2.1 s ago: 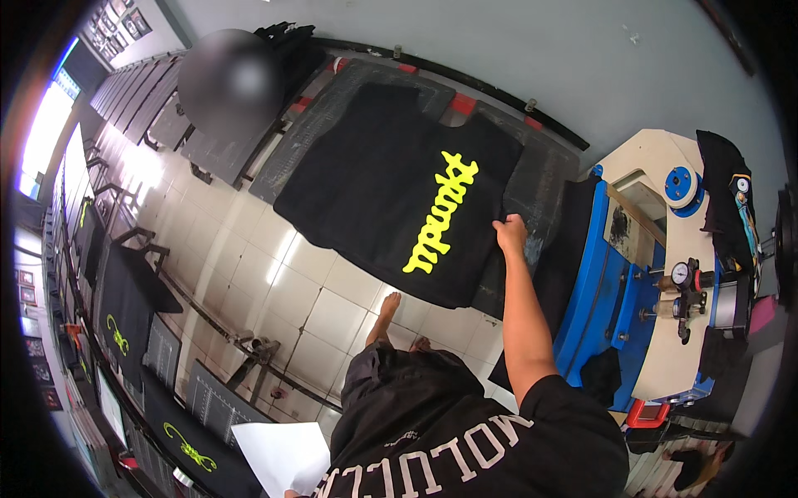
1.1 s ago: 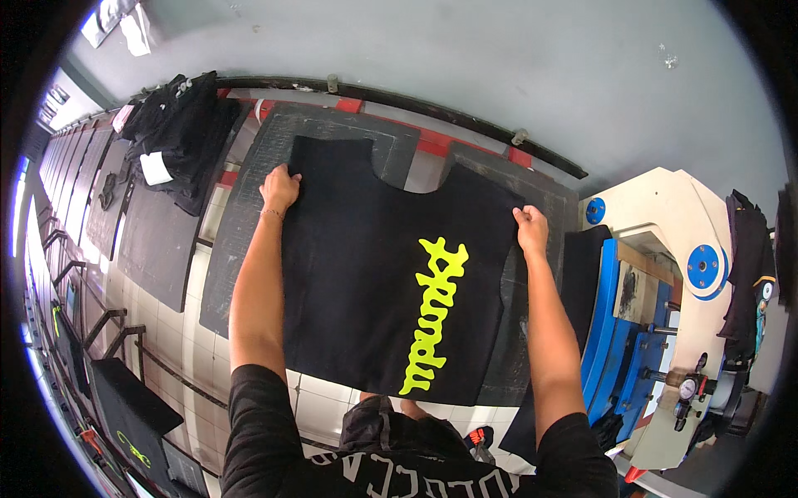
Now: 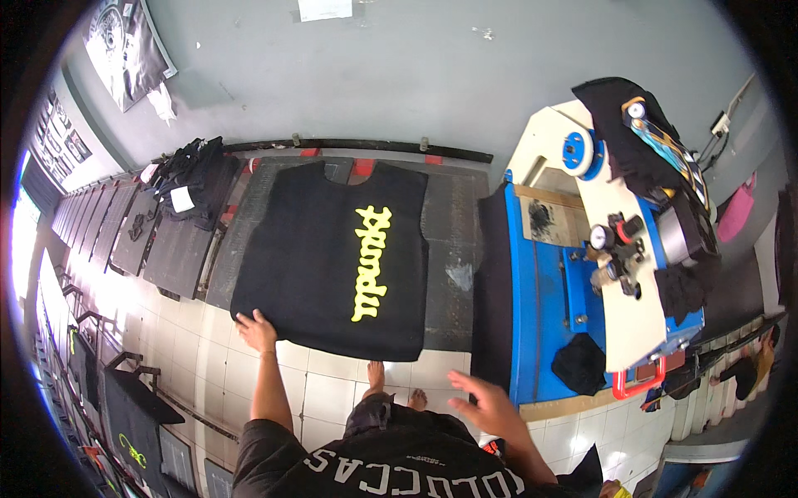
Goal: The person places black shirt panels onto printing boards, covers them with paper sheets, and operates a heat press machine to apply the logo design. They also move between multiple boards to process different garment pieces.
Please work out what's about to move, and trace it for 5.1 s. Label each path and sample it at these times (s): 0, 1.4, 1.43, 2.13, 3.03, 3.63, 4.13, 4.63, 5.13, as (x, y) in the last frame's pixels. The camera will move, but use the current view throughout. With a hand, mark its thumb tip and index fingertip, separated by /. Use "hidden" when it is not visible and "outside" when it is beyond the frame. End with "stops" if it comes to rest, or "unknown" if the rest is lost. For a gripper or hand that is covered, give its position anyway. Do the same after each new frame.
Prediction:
blue and cream heat press head with red handle: (598, 280) (598, 280) (598, 280) (598, 280) (603, 283) (611, 289) (625, 278) (627, 273) (621, 265)
left hand: (261, 310)/(241, 311) (427, 251)/(435, 244) (432, 249)/(441, 240) (447, 361)/(443, 334) (272, 305)/(254, 303) (449, 386)/(449, 382) (488, 364)/(497, 356) (486, 348)/(497, 346) (418, 347)/(420, 346)
right hand: (452, 401)/(458, 373) (650, 389)/(636, 379) (650, 390)/(636, 379) (651, 384)/(639, 377) (655, 380)/(639, 372) (654, 379)/(640, 376) (654, 327)/(653, 326) (644, 314)/(650, 318) (565, 334)/(571, 333)

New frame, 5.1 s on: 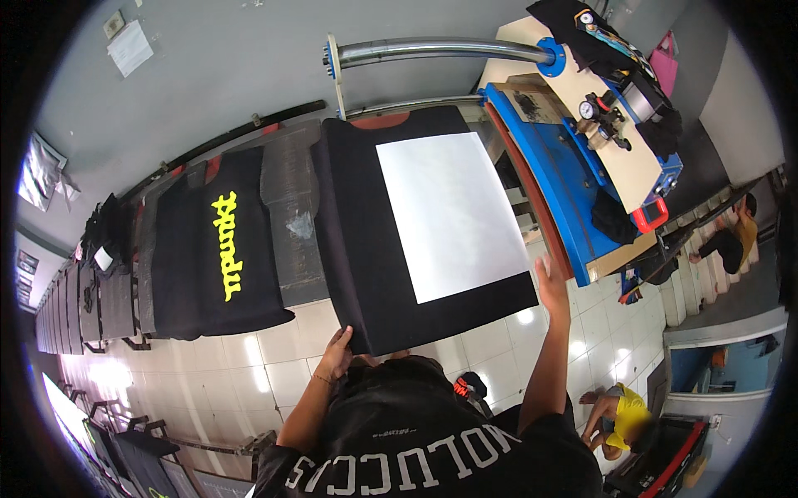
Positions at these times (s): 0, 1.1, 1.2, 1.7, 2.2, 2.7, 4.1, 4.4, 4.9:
black shirt panel with neon yellow logo: (405, 234) (171, 212) (183, 224) (100, 203) (138, 285) (139, 295) (189, 372) stops
white paper sheet: (453, 214) hidden hidden (89, 172) (173, 264) (176, 273) (190, 292) stops
left hand: (350, 327)/(356, 323) (53, 231)/(63, 219) (69, 208)/(79, 203) (56, 259)/(61, 248) (160, 333)/(166, 333) (167, 344)/(173, 344) (421, 454)/(420, 445) (423, 461)/(419, 460) (462, 487)/(444, 484)
right hand: (537, 262)/(546, 257) outside (281, 26)/(289, 17) (184, 115)/(190, 99) (287, 314)/(291, 308) (299, 332)/(303, 333) (416, 488)/(409, 481) outside outside

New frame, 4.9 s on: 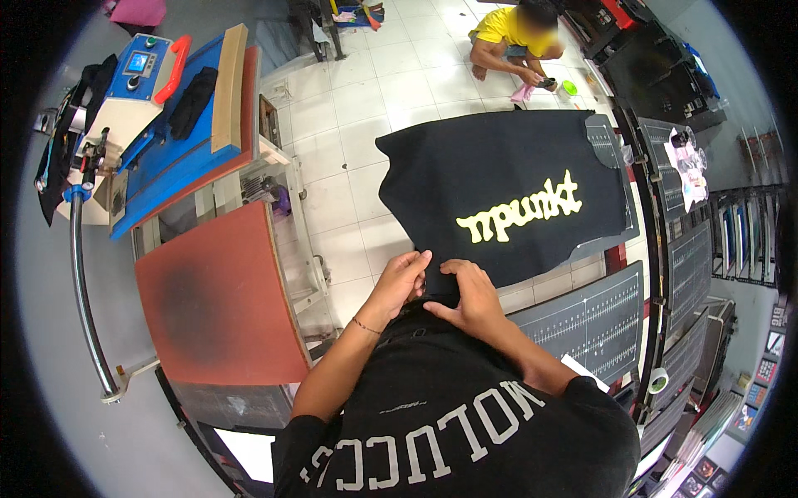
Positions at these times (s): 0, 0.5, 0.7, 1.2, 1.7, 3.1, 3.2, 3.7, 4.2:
black shirt panel with neon yellow logo: (499, 199) (497, 196) (501, 197) (468, 213) (155, 302) (252, 332) (256, 329) (251, 308) (251, 308)
white paper sheet: (583, 372) (583, 372) (583, 372) (583, 372) (583, 372) (583, 372) (583, 372) (583, 372) (461, 452)
left hand: (429, 252)/(422, 271) (419, 232)/(421, 250) (426, 246)/(410, 215) (400, 233)/(400, 218) outside (361, 434)/(348, 434) (364, 431)/(350, 431) (467, 453)/(464, 477) (412, 483)/(398, 494)
right hand: (433, 302)/(446, 271) (450, 271)/(450, 265) (444, 264)/(443, 260) (467, 311)/(469, 290) unknown

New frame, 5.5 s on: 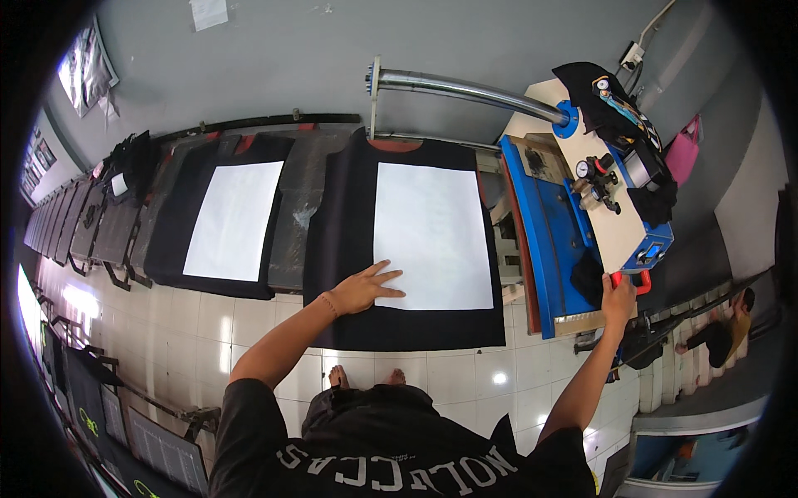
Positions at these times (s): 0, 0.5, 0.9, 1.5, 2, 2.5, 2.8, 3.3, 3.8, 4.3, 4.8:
white paper sheet: (233, 220) (233, 220) (233, 220) (233, 220) (233, 220) (233, 220) (233, 220) (371, 216) (392, 173) (390, 105) (377, 149)
left hand: (369, 293)/(403, 294) (410, 328)/(435, 295) (450, 322)/(446, 292) (463, 331)/(455, 311) (377, 320)/(362, 310) (323, 291)/(317, 289) (330, 284)/(332, 283) (361, 275)/(339, 254) (372, 265)/(355, 240) (405, 138)/(396, 122) (347, 180)/(350, 170)
right hand: (606, 275)/(618, 280) (617, 298)/(631, 285) (647, 282)/(659, 264) (643, 283)/(654, 261) (644, 304)/(651, 291) (445, 312)/(438, 306) (348, 277)/(351, 263) (390, 202)/(394, 207) (415, 116)/(420, 118) (418, 48)/(420, 47) (371, 172)/(375, 168)

